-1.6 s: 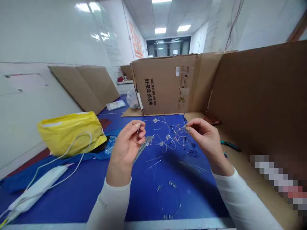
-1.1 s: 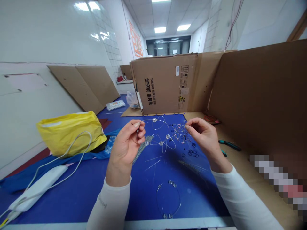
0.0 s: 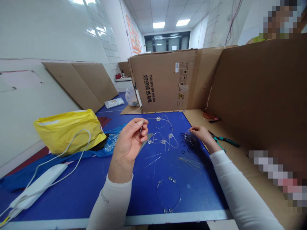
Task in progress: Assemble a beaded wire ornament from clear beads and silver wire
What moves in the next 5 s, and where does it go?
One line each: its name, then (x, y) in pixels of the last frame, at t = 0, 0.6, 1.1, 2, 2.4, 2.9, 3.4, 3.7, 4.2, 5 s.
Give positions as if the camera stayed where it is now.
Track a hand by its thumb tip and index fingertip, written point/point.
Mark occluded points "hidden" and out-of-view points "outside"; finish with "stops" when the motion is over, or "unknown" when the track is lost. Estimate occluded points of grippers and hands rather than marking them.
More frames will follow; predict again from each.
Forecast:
silver wire ornament with clear beads: (164, 132) (166, 135) (166, 136) (168, 137) stops
left hand: (146, 124)/(145, 123) (153, 126)/(152, 125) (153, 126)/(152, 126) (156, 127)/(155, 126) (156, 126)/(155, 126) (156, 126)/(155, 126) (155, 126)/(154, 126) (156, 126)/(155, 126) (155, 126)/(155, 126) (158, 127)/(157, 128)

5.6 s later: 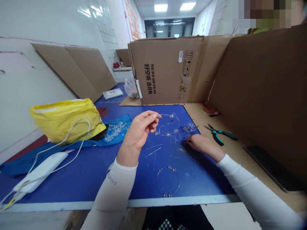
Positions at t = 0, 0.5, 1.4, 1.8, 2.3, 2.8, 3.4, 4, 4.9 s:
silver wire ornament with clear beads: (170, 128) (168, 129) (165, 129) (166, 135) (167, 140) (171, 144) (171, 146) (172, 145) (170, 143)
left hand: (160, 115)/(159, 118) (160, 115)/(158, 118) (161, 116)/(158, 116) (167, 120)/(163, 121) (171, 126)/(169, 127) (177, 129)/(176, 131) (178, 134)/(177, 136) (177, 132)/(176, 134) (174, 131)/(173, 133)
right hand: (190, 142)/(189, 145) (191, 138)/(189, 141) (190, 138)/(187, 140) (179, 127)/(179, 129) (177, 126)/(177, 124) (174, 128)/(175, 127) (181, 122)/(181, 124) (189, 117)/(185, 116) (215, 139)/(216, 135)

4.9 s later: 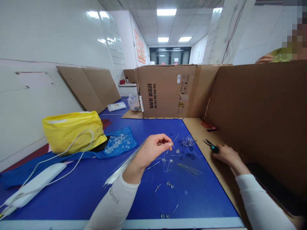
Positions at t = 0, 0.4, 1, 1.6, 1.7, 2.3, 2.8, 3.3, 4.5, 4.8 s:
green-handled pliers: (214, 149) (215, 140) (198, 135) (180, 142) stops
short silver wire pin: (176, 139) (173, 138) (171, 134) (170, 135) (169, 135) (171, 138) (172, 137) (169, 133) stops
left hand: (173, 144)/(172, 146) (171, 142)/(170, 144) (169, 141)/(168, 142) (168, 141)/(167, 142) (168, 141)/(167, 143) (170, 142)/(167, 145) (170, 143)/(167, 146) (167, 141)/(165, 142) stops
right hand: (215, 155)/(215, 150) (213, 144)/(212, 142) (196, 137)/(191, 138) (181, 143)/(175, 147) (182, 144)/(176, 149) (181, 143)/(180, 152) (180, 140)/(182, 151) (180, 141)/(183, 153) (180, 145)/(179, 146) (180, 145)/(179, 145)

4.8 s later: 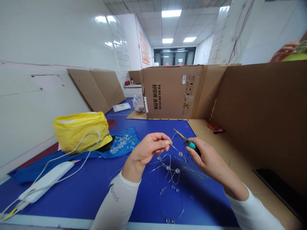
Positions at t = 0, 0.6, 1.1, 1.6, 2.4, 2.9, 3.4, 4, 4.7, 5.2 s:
silver wire ornament with clear beads: (171, 164) (172, 164) (172, 162) (173, 163) (173, 163) (172, 163) (173, 163) (175, 158) stops
green-handled pliers: (189, 144) (189, 146) (196, 144) (190, 147) (190, 146) (189, 146) (193, 142) (213, 134) (216, 147) (225, 147)
short silver wire pin: (174, 136) (176, 139) (178, 140) (180, 143) (180, 144) (180, 144) (179, 143) (177, 138) (178, 138) (178, 141)
left hand: (173, 143)/(171, 145) (175, 145)/(172, 146) (176, 147)/(174, 148) (179, 149)/(177, 150) (179, 149)/(178, 151) (179, 149)/(177, 151) (178, 148)/(176, 150) (177, 144)/(175, 145) (175, 144)/(173, 143) (177, 145)/(176, 144)
right hand: (186, 147)/(186, 147) (189, 147)/(188, 158) (193, 146)/(193, 155) (191, 147)/(189, 158) (189, 146)/(191, 159) (186, 145)/(192, 159) (192, 141)/(187, 149) (211, 136)/(214, 140) (212, 146)/(215, 147) (181, 144)/(180, 145)

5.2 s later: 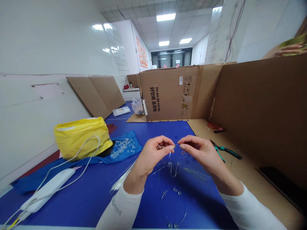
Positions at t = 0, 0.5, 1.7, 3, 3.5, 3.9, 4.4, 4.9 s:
silver wire ornament with clear beads: (174, 160) (173, 158) (168, 150) (169, 150) (170, 150) (174, 148) (174, 151) (175, 155)
left hand: (176, 147)/(175, 146) (172, 142)/(172, 145) (170, 140)/(172, 144) (171, 145)/(173, 146) (172, 145)/(173, 148) (173, 142)/(176, 147) (175, 142)/(177, 148) (175, 139)/(176, 145)
right hand: (179, 146)/(179, 147) (188, 133)/(188, 138) (186, 137)/(181, 137) (182, 143)/(177, 146) (181, 142)/(177, 144) (181, 140)/(177, 141) (179, 140)/(177, 141) (183, 137)/(182, 137)

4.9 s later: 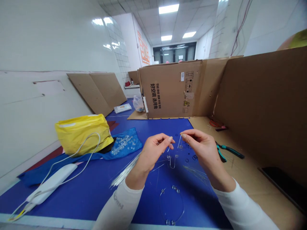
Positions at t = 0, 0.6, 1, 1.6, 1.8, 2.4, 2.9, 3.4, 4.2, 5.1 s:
silver wire ornament with clear beads: (173, 153) (174, 160) (173, 159) (171, 160) (171, 160) (174, 163) (177, 164) (177, 164) (178, 160) (181, 152)
short silver wire pin: (179, 141) (176, 141) (177, 141) (176, 142) (176, 141) (176, 141) (178, 143) (178, 142) (186, 136) (194, 133)
left hand: (173, 137)/(175, 143) (178, 146)/(177, 149) (178, 146)/(177, 149) (177, 146)/(176, 151) (177, 146)/(176, 152) (179, 145)/(177, 150) (180, 146)/(178, 150) (180, 145)/(178, 149) (174, 141)/(175, 141) (165, 137)/(166, 132)
right hand: (182, 135)/(181, 135) (180, 138)/(177, 139) (180, 139)/(176, 139) (180, 141)/(176, 144) (180, 140)/(177, 144) (179, 139)/(175, 141) (179, 140)/(178, 142) (180, 139)/(180, 141) (190, 131)/(190, 133) (197, 129)/(200, 131)

